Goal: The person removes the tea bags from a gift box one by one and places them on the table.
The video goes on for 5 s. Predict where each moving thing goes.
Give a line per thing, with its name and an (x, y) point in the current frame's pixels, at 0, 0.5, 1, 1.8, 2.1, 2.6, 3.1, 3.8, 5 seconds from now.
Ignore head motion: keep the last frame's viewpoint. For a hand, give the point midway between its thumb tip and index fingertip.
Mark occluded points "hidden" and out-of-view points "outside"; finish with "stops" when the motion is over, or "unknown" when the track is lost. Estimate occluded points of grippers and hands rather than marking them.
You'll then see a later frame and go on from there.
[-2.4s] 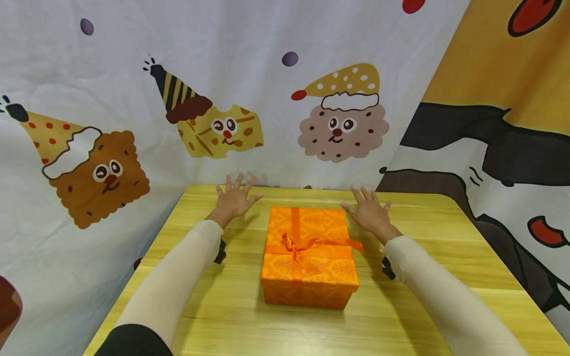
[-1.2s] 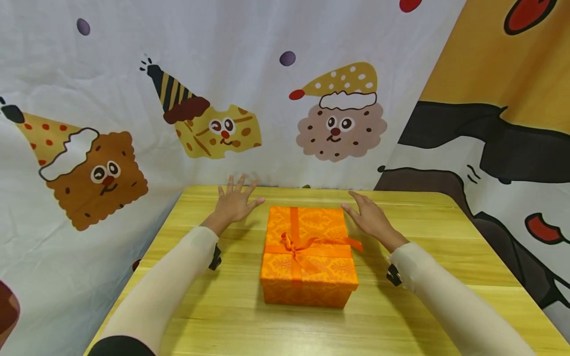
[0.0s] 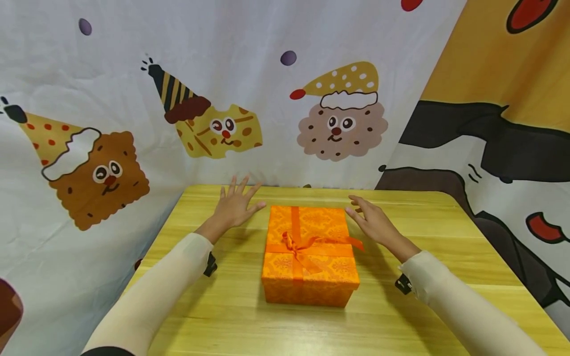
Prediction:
right hand: (350, 202) (349, 205) (348, 209) (344, 214) (344, 216) (344, 221) (343, 223) (342, 225) (345, 217)

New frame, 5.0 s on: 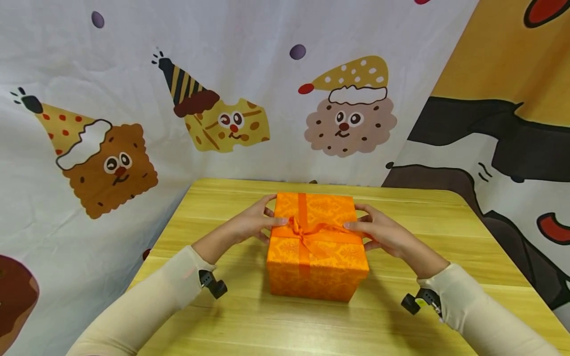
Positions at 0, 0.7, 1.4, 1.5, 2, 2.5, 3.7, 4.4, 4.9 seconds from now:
orange gift box lid with ribbon bow: (316, 232) (312, 225) (294, 218) (291, 217) (272, 212) (256, 211) (223, 208) (207, 209) (205, 211)
left hand: (284, 206) (278, 200) (262, 194) (259, 193) (242, 192) (228, 189) (196, 187) (182, 192) (182, 195)
right hand: (351, 213) (348, 208) (331, 202) (327, 201) (311, 199) (297, 199) (267, 196) (246, 198) (241, 200)

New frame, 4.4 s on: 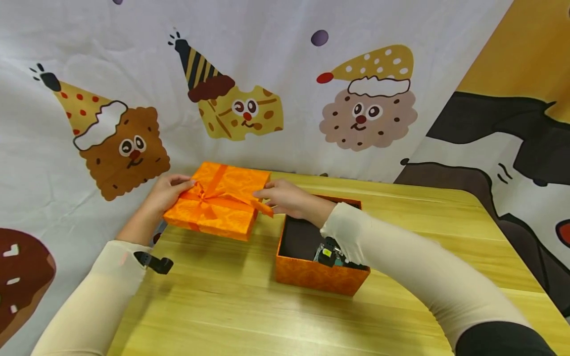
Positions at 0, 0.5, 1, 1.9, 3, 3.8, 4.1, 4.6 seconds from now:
orange gift box lid with ribbon bow: (221, 199) (219, 199) (224, 206) (231, 216) (238, 214) stops
left hand: (195, 180) (194, 183) (200, 191) (207, 202) (208, 203) (228, 196) (241, 191) (267, 186)
right hand: (260, 189) (254, 190) (249, 192) (241, 206) (248, 207) (273, 196) (293, 195) (314, 198)

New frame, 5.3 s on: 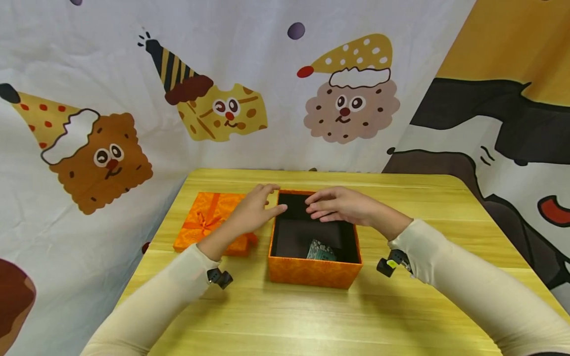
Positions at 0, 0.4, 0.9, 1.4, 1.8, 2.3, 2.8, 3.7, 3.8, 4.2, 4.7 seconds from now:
dark tea bag with teal label: (322, 253) (322, 253) (322, 253) (322, 253) (322, 253) (322, 253) (323, 254) (320, 241) (321, 237) (337, 212) (370, 192)
right hand: (312, 204) (310, 214) (306, 223) (307, 232) (308, 238) (315, 251) (321, 257) (312, 233) (314, 227) (335, 199) (372, 181)

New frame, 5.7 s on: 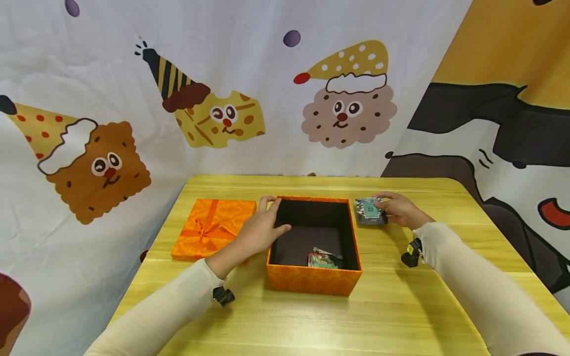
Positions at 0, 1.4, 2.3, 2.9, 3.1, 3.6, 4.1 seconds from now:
right hand: (376, 199) (375, 199) (355, 198) (344, 198) (336, 202) (311, 221) (308, 247)

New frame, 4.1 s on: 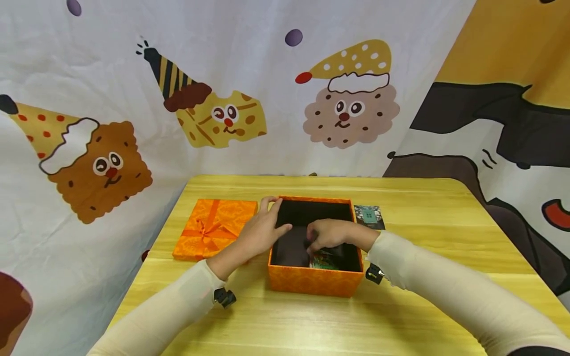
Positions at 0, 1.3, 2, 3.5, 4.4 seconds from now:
dark tea bag with green label: (324, 262) (322, 262) (320, 253) (377, 205) (376, 240)
right hand: (310, 248) (319, 262) (317, 247) (379, 194) (379, 227)

